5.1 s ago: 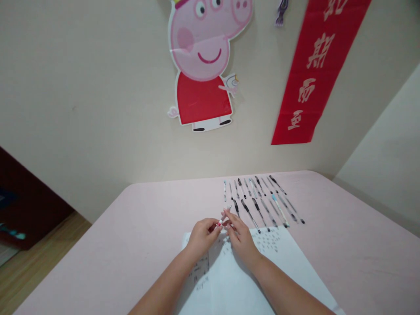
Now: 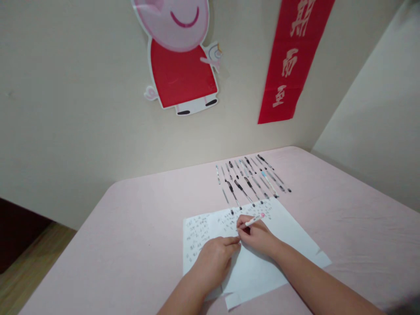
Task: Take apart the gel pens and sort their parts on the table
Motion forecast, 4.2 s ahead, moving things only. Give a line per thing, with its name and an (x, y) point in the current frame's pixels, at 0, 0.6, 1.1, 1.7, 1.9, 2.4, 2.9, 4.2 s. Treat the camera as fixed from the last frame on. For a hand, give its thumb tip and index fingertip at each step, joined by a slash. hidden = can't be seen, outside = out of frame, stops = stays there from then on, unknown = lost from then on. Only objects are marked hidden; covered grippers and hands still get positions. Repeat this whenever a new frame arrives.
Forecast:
white and pink gel pen: (252, 221) (252, 221) (251, 221) (252, 220) (255, 212) (242, 242) (233, 226) (218, 201)
left hand: (228, 255)/(245, 248) (228, 255)/(245, 248) (227, 255)/(245, 249) (228, 255)/(245, 248) (227, 257)/(244, 248) (243, 246)/(243, 234) (237, 230)/(236, 226) (218, 223)/(220, 227)
right hand: (242, 231)/(239, 233) (242, 231)/(240, 233) (242, 231)/(239, 234) (243, 230)/(241, 231) (240, 223)/(241, 226) (241, 224)/(231, 213) (242, 223)/(233, 204) (245, 225)/(237, 225)

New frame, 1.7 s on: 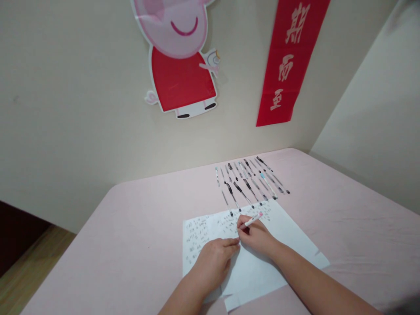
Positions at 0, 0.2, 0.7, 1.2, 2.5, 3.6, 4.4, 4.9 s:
white and pink gel pen: (251, 221) (253, 214) (242, 244) (232, 227) (218, 203) stops
left hand: (228, 257)/(244, 249) (226, 258)/(244, 249) (242, 247)/(242, 235) (236, 231)/(235, 227) (217, 225)/(220, 229) (217, 224)/(217, 229) (218, 219)/(218, 228) (217, 200)/(217, 199)
right hand: (242, 231)/(240, 233) (239, 225)/(240, 227) (241, 226)/(231, 214) (241, 224)/(233, 206) (245, 226)/(236, 227) (247, 218)/(239, 216) (279, 179)/(278, 178) (268, 188)/(265, 187)

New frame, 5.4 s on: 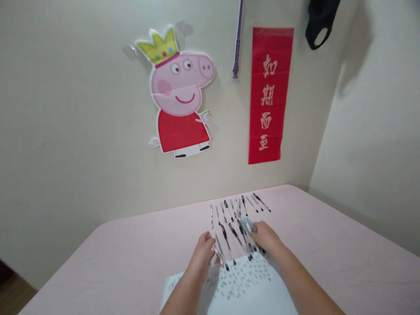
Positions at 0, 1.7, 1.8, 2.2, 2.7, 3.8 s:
bunch of gel pens with a blue-capped pen: (239, 241) (221, 243) (221, 243) (219, 245) (218, 242) (162, 243)
left hand: (216, 240)/(214, 232) (228, 230)/(227, 234) (227, 230)/(228, 235) (223, 232)/(226, 235) (223, 236)/(223, 234) (168, 239)/(166, 234)
right hand: (253, 232)/(253, 233) (224, 243)/(220, 235) (223, 243)/(219, 235) (223, 240)/(216, 237) (222, 243)/(218, 231) (225, 242)/(222, 228)

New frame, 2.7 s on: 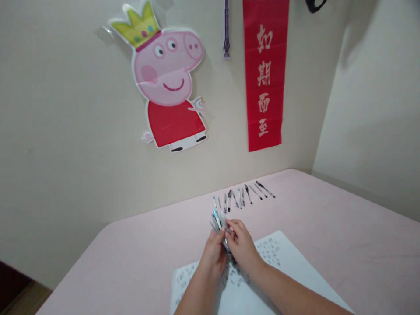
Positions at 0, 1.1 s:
bunch of gel pens with a blue-capped pen: (222, 233) (166, 239)
left hand: (228, 227)/(227, 224) (173, 234)/(170, 230)

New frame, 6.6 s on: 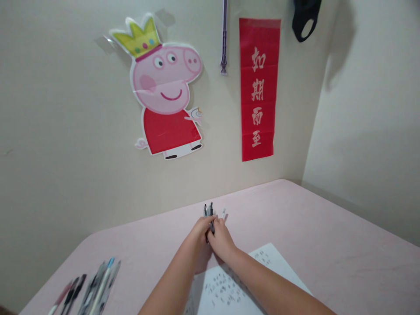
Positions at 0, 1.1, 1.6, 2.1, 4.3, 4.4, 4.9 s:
bunch of gel pens with a blue-capped pen: (94, 290) (94, 290) (94, 290) (94, 290) hidden (106, 279) (102, 281)
bunch of black and clear gel pens: (209, 220) (203, 245) (202, 252) (104, 273) hidden (109, 275) (108, 275)
left hand: (218, 214)/(218, 219) (210, 237)/(208, 234) (210, 239)/(210, 240) (120, 260)/(114, 256) unknown
right hand: (211, 230)/(210, 222) (239, 243)/(233, 244) (208, 261)/(200, 260) (218, 265)/(201, 253) (217, 264)/(204, 250) stops

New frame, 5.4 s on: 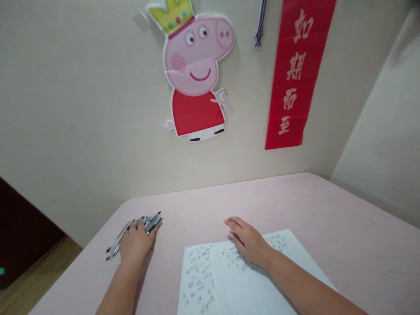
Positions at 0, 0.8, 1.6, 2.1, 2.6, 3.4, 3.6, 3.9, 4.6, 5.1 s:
clear gel pen with black cap: hidden hidden (158, 243) (158, 243) (158, 243) (158, 243) (161, 236) (162, 236) (190, 239) (200, 241)
left hand: (154, 227)/(141, 220) (150, 227)/(147, 227) (214, 266)/(215, 271) unknown
right hand: (234, 235)/(223, 223) (234, 234)/(224, 223) (220, 273)/(219, 274) (224, 271)/(220, 274) (225, 269)/(219, 274) (223, 266)/(212, 257) (223, 265)/(212, 256) (224, 266)/(213, 257) (250, 234)/(247, 233) (255, 240)/(253, 241)

